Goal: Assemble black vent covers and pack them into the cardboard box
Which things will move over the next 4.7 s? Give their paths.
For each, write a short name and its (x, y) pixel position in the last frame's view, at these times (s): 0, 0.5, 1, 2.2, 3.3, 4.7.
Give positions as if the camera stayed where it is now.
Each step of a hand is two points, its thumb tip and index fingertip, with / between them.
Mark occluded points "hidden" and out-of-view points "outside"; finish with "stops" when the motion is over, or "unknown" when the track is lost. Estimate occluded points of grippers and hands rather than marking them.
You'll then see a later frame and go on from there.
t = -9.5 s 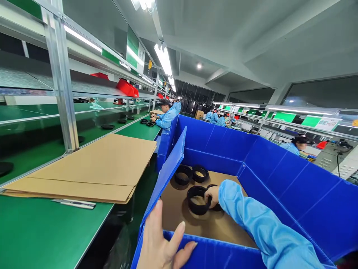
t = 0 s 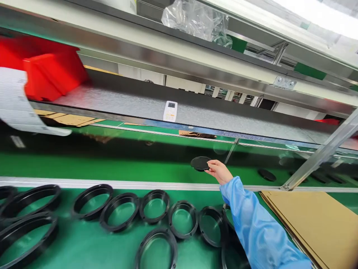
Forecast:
round black louvered vent cover: (201, 163) outside outside outside outside outside
right hand: (206, 163)/(208, 165) outside outside outside outside outside/(140, 258)

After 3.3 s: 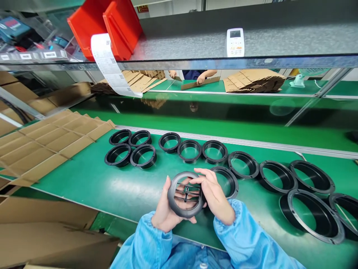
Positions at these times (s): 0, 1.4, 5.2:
round black louvered vent cover: (186, 194) (211, 190) hidden
left hand: (171, 177)/(194, 177) (201, 191)/(200, 183) unknown
right hand: (203, 183)/(190, 183) (202, 211)/(210, 176) unknown

